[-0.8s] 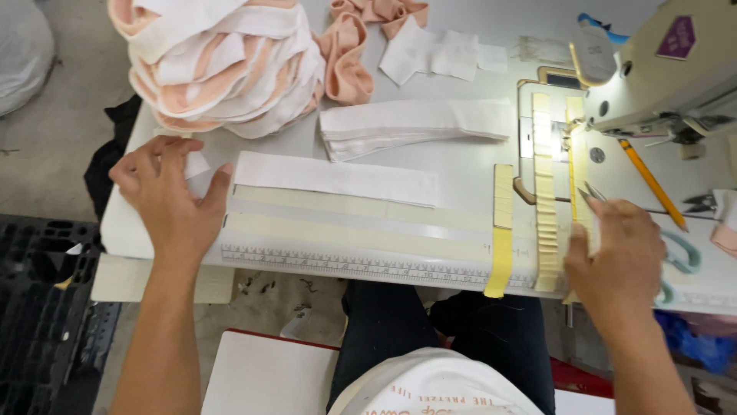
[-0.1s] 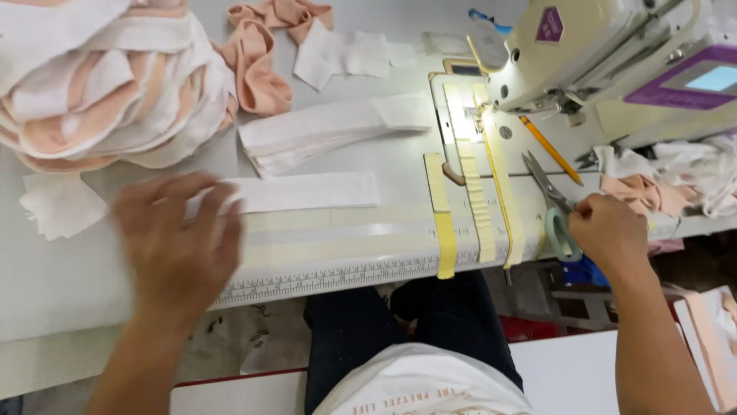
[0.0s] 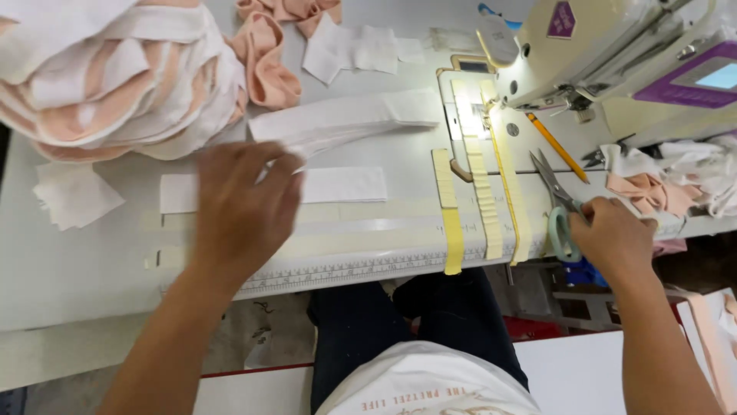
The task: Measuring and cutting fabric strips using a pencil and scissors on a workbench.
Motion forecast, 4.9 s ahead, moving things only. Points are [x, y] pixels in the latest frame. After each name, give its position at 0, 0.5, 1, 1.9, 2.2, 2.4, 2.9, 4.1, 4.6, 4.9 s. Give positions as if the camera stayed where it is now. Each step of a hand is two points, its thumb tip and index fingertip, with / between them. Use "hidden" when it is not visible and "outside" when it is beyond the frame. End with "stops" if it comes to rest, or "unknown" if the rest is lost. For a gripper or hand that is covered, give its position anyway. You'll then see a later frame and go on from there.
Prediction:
mint-handled scissors: [560, 203] [557, 244] [354, 282] [351, 273] [351, 280] [349, 281] [343, 274] stops
white fabric strip: [282, 187] [282, 187] [263, 190] [269, 200] [286, 200] [272, 203] [268, 202] [257, 196] stops
left hand: [294, 170]/[298, 166] [351, 169]/[343, 171] [343, 176]/[336, 178] [323, 180]/[354, 193] [323, 176]/[351, 191] [322, 181]/[350, 193] [316, 179]/[341, 194] [228, 186]/[249, 178] [326, 187]/[325, 189] [323, 189]/[333, 179]
right hand: [573, 214]/[583, 220] [546, 260]/[544, 255] [343, 297]/[347, 334] [347, 293]/[349, 316] [334, 300]/[348, 322] [337, 302]/[349, 329] [335, 292]/[344, 321] [339, 291]/[342, 324] [338, 294]/[342, 319] [337, 291]/[349, 315]

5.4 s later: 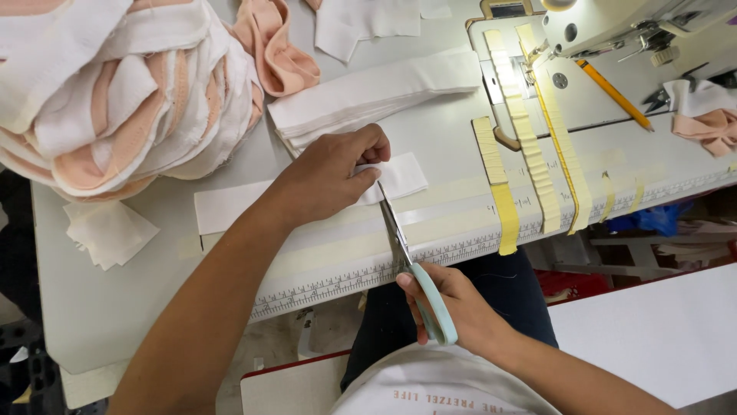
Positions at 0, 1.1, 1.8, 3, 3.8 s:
mint-handled scissors: [410, 265] [424, 252] [511, 181] stops
white fabric strip: [306, 196] [306, 199] [289, 189] [285, 195] [331, 119]
left hand: [373, 171]/[379, 164] [363, 186]/[408, 160] [166, 236]/[198, 221] [160, 264]/[164, 238] [123, 247]/[125, 245]
right hand: [398, 275]/[418, 301] [412, 271]/[434, 289] [404, 198]/[395, 171] [358, 172]/[358, 171] [305, 201]/[267, 185]

